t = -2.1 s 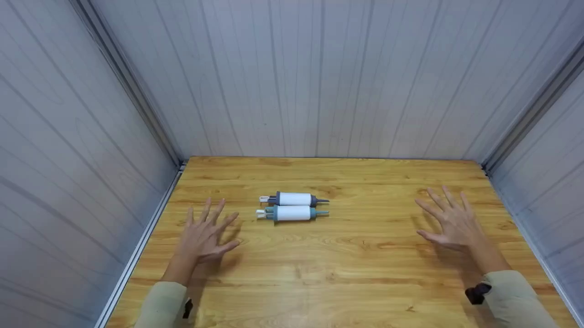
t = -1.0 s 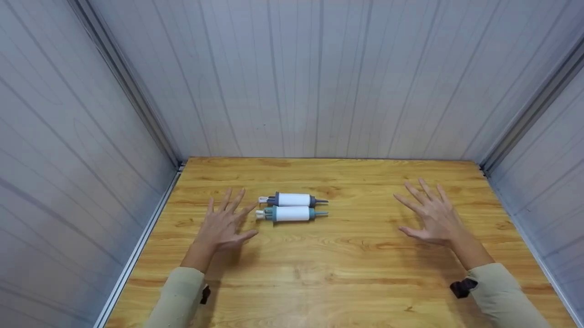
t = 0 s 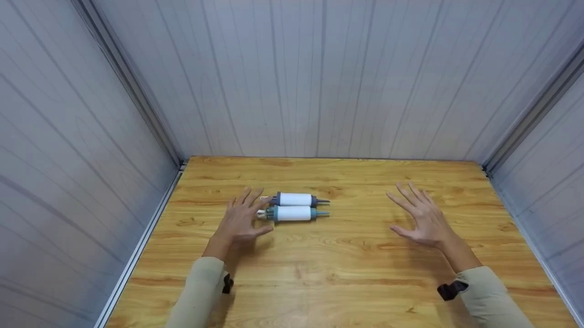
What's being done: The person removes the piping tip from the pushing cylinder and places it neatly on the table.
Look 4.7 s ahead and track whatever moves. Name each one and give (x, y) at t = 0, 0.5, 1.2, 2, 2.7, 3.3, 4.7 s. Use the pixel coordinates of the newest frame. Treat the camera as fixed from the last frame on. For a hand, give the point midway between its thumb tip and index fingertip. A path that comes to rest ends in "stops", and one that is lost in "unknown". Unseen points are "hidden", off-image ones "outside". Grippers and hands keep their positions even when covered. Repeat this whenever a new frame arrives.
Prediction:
white piping cylinder with teal plunger collar: (292, 213) (292, 213) (292, 223) (293, 225) (294, 224) (293, 219) (303, 210)
teal piping tip: (318, 214) (318, 214) (319, 222) (320, 224) (319, 223) (318, 215) (333, 207)
left hand: (269, 210) (276, 214) (279, 221) (280, 225) (280, 224) (277, 221) (288, 211)
right hand: (386, 208) (382, 208) (379, 208) (380, 209) (383, 209) (381, 210) (368, 208)

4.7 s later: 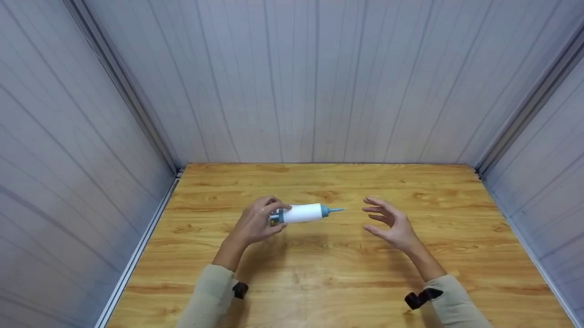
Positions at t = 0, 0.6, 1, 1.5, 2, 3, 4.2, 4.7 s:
white piping cylinder with teal plunger collar: (300, 214) (310, 214) (320, 218) (325, 220) (326, 222) stops
teal piping tip: (329, 210) (341, 212) (350, 219) (355, 222) (357, 223) stops
left hand: (285, 215) (295, 215) (304, 218) (310, 220) (310, 221) (314, 223) stops
right hand: (364, 211) (355, 214) (351, 215) (348, 221) stops

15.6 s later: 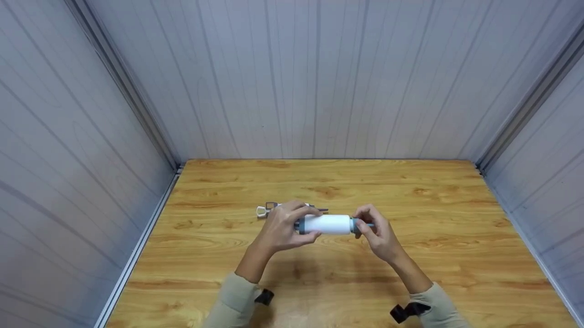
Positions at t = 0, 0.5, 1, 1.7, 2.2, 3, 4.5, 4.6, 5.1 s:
white piping cylinder with teal plunger collar: (326, 224) (325, 225) (325, 225) (325, 225) (325, 224) (325, 223) (312, 219) (311, 218) (305, 224)
left hand: (317, 222) (317, 222) (317, 222) (317, 222) (317, 222) (317, 221) (303, 218) (303, 219) (298, 224)

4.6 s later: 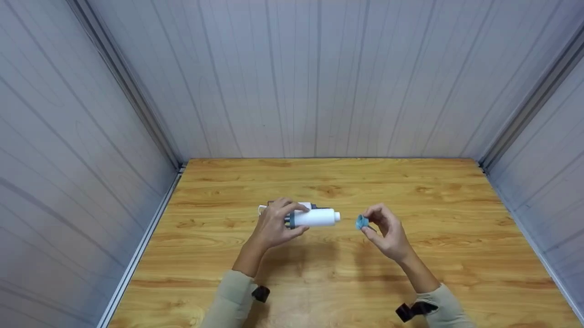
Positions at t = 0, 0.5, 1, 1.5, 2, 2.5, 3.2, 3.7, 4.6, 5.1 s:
white piping cylinder with teal plunger collar: (312, 217) (306, 222) (299, 227) (297, 231) (297, 231) (297, 230) (299, 224) stops
teal piping tip: (363, 221) (362, 223) (361, 224) (361, 224) (361, 225) (361, 224) (359, 226) (357, 227) (349, 223) (345, 222)
left hand: (305, 217) (299, 223) (293, 227) (290, 231) (290, 231) (290, 229) (292, 227) (296, 222) (318, 212) (327, 217)
right hand: (361, 221) (359, 222) (359, 222) (359, 222) (360, 223) (359, 222) (356, 225) (353, 226) (343, 223) (338, 221)

